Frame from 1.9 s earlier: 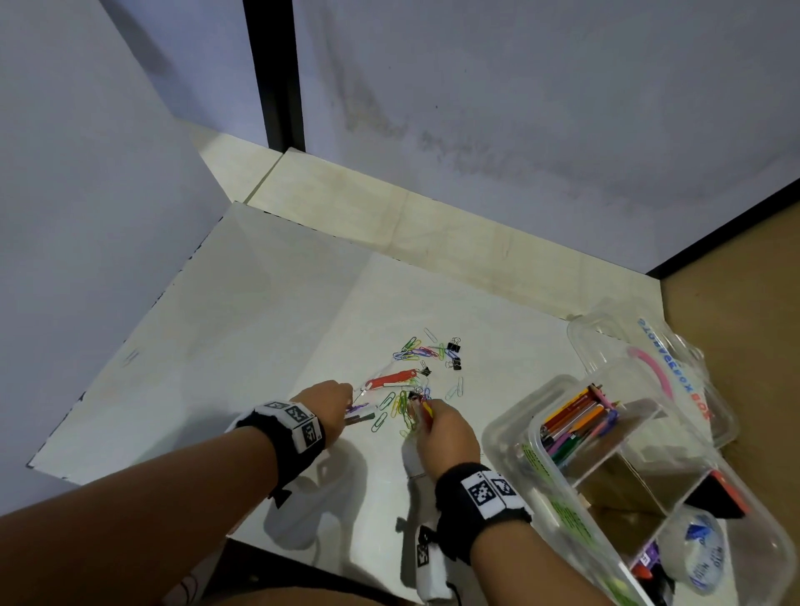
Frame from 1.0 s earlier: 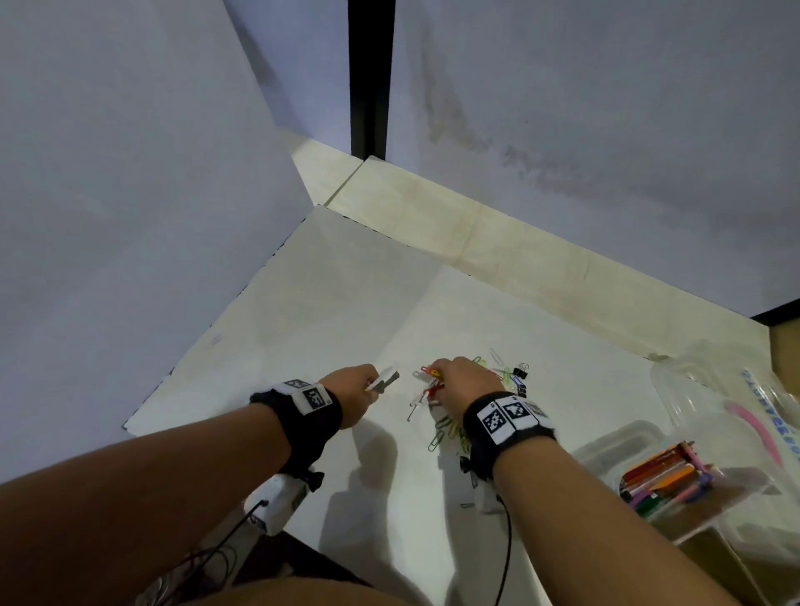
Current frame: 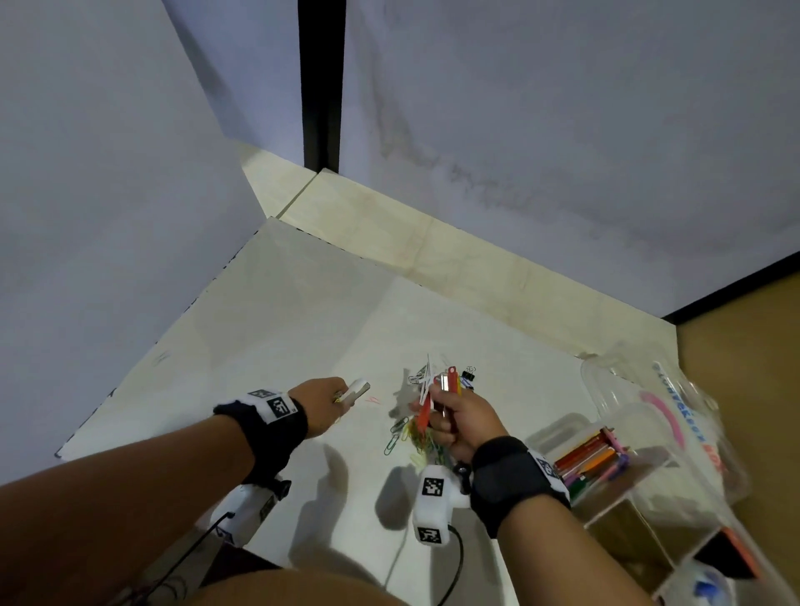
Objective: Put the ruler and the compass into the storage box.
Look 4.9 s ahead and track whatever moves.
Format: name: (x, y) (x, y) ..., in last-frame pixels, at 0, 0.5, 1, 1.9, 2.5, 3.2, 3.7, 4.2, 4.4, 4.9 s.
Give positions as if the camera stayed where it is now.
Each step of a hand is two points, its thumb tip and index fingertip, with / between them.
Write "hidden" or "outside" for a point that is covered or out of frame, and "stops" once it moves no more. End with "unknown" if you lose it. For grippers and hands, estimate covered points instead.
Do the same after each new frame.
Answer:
red and white fastener strips: (431, 395) (519, 412) (547, 390) (573, 447) (614, 504) (614, 500) (610, 466) (621, 438) (627, 434) (755, 501)
purple and silver fastener strips: (352, 392) (456, 386) (512, 360) (529, 403) (553, 409) (582, 417) (555, 387) (588, 408) (590, 405) (589, 419)
yellow fastener strip: (451, 386) (481, 411) (525, 447) (469, 484) stops
left hand: (348, 399)/(342, 405) (452, 379)/(458, 386) (506, 355)/(513, 363) (515, 401)/(524, 392) (530, 402)/(550, 418) (595, 437)/(573, 437) (569, 394)/(551, 418) (602, 426)/(587, 436) (607, 421)/(597, 423) (598, 429)/(596, 437)
right hand: (429, 389)/(428, 398) (501, 387)/(500, 394) (551, 348)/(526, 367) (561, 414)/(556, 418) (604, 463)/(582, 461) (591, 467)/(574, 470) (595, 475)/(585, 463) (611, 445)/(594, 446) (613, 444)/(600, 444) (725, 512)/(707, 508)

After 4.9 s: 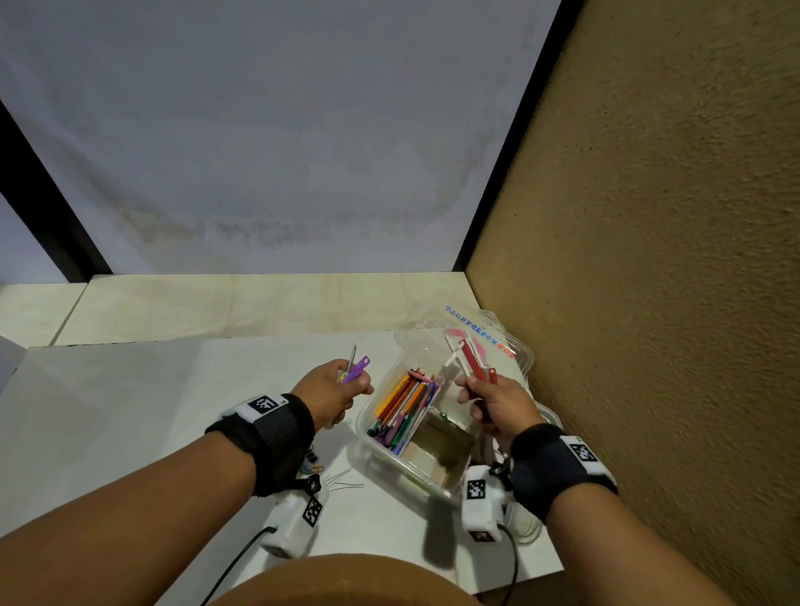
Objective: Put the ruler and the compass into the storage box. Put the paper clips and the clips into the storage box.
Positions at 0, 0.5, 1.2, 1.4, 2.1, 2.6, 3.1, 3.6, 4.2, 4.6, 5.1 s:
purple and silver fastener strips: (355, 370) (335, 390) (336, 409) (330, 401) (339, 396) (341, 403) (429, 371) hidden hidden hidden hidden
yellow fastener strip: (290, 473) (290, 473) (290, 473) (290, 473) (290, 473) (290, 473) (290, 473) (290, 473) (286, 466) (269, 456) (296, 458)
left hand: (366, 373)/(364, 379) (347, 395)/(343, 402) (331, 433)/(355, 411) (325, 426)/(339, 414) (289, 401)/(285, 408) (327, 395)/(345, 389) (343, 395)/(350, 389) (293, 432)/(297, 426) (216, 491)/(226, 476) (218, 493)/(230, 479) (218, 487)/(241, 458)
right hand: (467, 380)/(456, 384) (457, 417)/(465, 401) (328, 393)/(341, 401) (327, 397)/(340, 402) (347, 386)/(364, 385) (344, 392)/(346, 386) (443, 359)/(442, 360) (453, 377)/(443, 375) (287, 467)/(295, 463) (274, 465)/(277, 473) (335, 454)/(327, 441)

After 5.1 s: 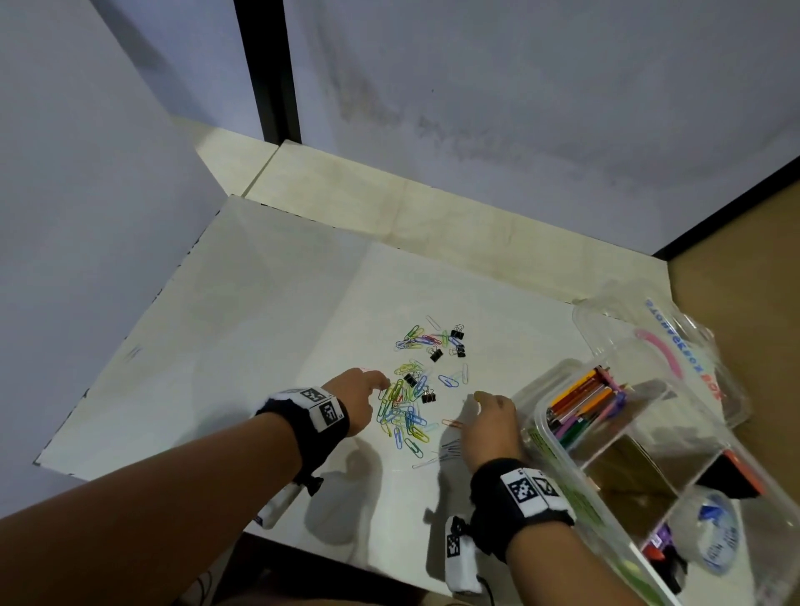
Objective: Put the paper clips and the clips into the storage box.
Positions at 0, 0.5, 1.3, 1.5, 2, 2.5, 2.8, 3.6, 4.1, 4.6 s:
yellow fastener strip: (446, 408) (469, 421) (493, 446) (491, 445) (487, 396) (607, 367) hidden hidden hidden hidden
white fastener strips: (438, 455) (438, 455) (474, 443) (467, 442) (455, 401) (556, 375) hidden hidden hidden hidden
colored paper clips and black binder clips: (415, 390) (415, 390) (415, 390) (415, 390) (415, 390) (415, 390) (415, 390) (415, 390) (398, 397) (385, 398)
left hand: (363, 399)/(386, 379) (363, 405)/(384, 389) (422, 453)/(426, 446) (427, 441)/(428, 449) (461, 393)/(459, 395) (529, 376)/(553, 378) (532, 408)/(560, 397) (395, 380)/(407, 360) (338, 411)/(345, 355) (354, 422)/(353, 366)
right hand: (485, 421)/(474, 401) (481, 440)/(461, 415) (495, 453)/(489, 440) (484, 451)/(476, 447) (467, 392)/(457, 395) (576, 361)/(568, 367) (684, 442)/(680, 443) (492, 341)/(487, 340) (407, 368)/(425, 322) (406, 348)/(416, 313)

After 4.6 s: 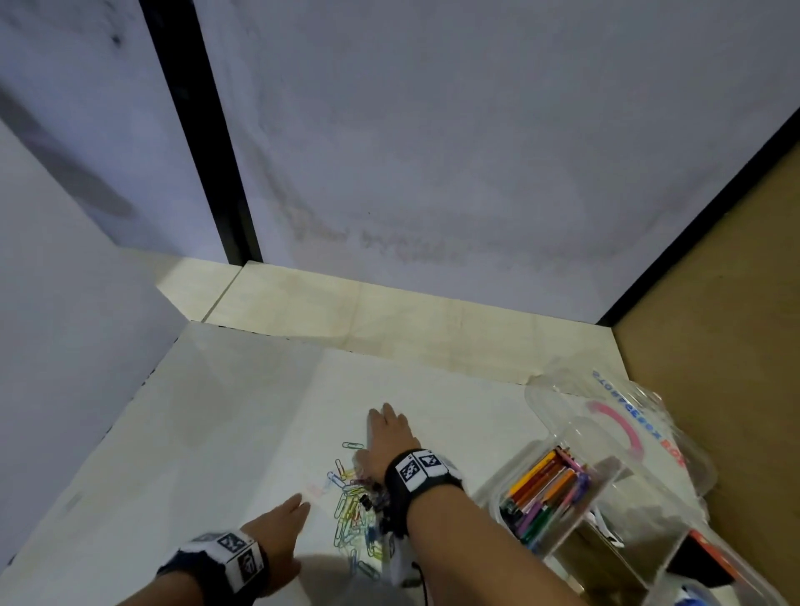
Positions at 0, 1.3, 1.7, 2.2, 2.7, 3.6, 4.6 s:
colored paper clips and black binder clips: (355, 510) (355, 513) (360, 501) (414, 491) (469, 490) (610, 586) hidden
left hand: (309, 550)/(309, 482) (355, 535)/(346, 471) (358, 500)/(359, 491) (396, 484)/(408, 476) (449, 485)/(460, 477) (577, 557)/(590, 550) (527, 533)/(542, 544)
right hand: (361, 456)/(370, 415) (363, 544)/(370, 473) (375, 508)/(363, 491) (425, 488)/(415, 473) (474, 489)/(468, 464) (623, 600)/(593, 557) (587, 544)/(578, 551)

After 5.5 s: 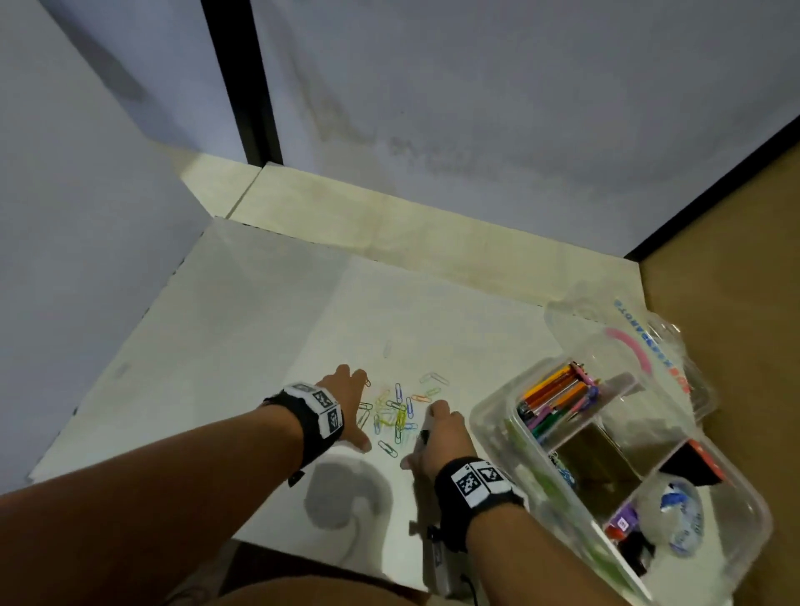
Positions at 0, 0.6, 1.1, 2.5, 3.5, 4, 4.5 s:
colored paper clips and black binder clips: (395, 415) (389, 386) (364, 381) (403, 386) (589, 459) (477, 427) (389, 401)
left hand: (374, 452)/(363, 382) (355, 372)/(356, 356) (324, 389)/(335, 353) (392, 375)/(393, 373) (577, 445)/(590, 438) (556, 429)/(570, 427) (373, 373)/(388, 354)
right hand: (402, 464)/(430, 417) (408, 390)/(429, 368) (373, 379)/(375, 345) (423, 389)/(411, 389) (592, 467)/(585, 462) (607, 435)/(592, 434) (437, 384)/(430, 380)

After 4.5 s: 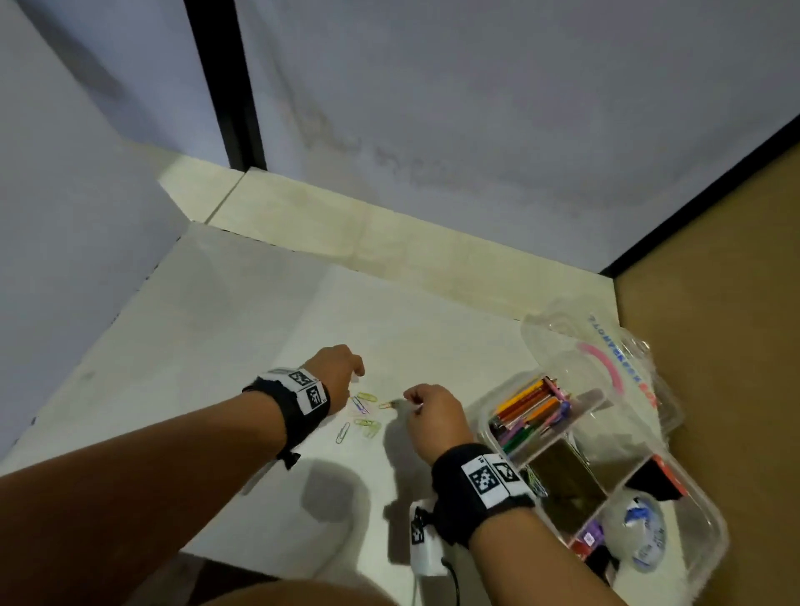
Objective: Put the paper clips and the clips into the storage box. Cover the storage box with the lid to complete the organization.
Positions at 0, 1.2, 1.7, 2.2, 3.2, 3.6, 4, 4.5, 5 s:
colored paper clips and black binder clips: (364, 414) (345, 392) (335, 403) (376, 401) (523, 475) stops
clear plastic storage box: (592, 477) (592, 477) (592, 477) (592, 477) (592, 477) (592, 477) (592, 477) (575, 464) (503, 411)
left hand: (349, 385)/(364, 366) (335, 394)/(337, 372) (320, 390)/(322, 374) (320, 411)/(320, 390) (356, 410)/(356, 401) (366, 411)/(368, 409) (539, 433)/(536, 434) (568, 502)/(571, 476) (479, 457)/(477, 446)
right hand: (412, 398)/(405, 393) (357, 398)/(352, 381) (344, 397)/(336, 391) (380, 405)/(377, 410) (568, 483)/(563, 489) (559, 462)/(552, 462) (578, 465)/(564, 471) (636, 474)/(622, 472) (602, 421)/(627, 399)

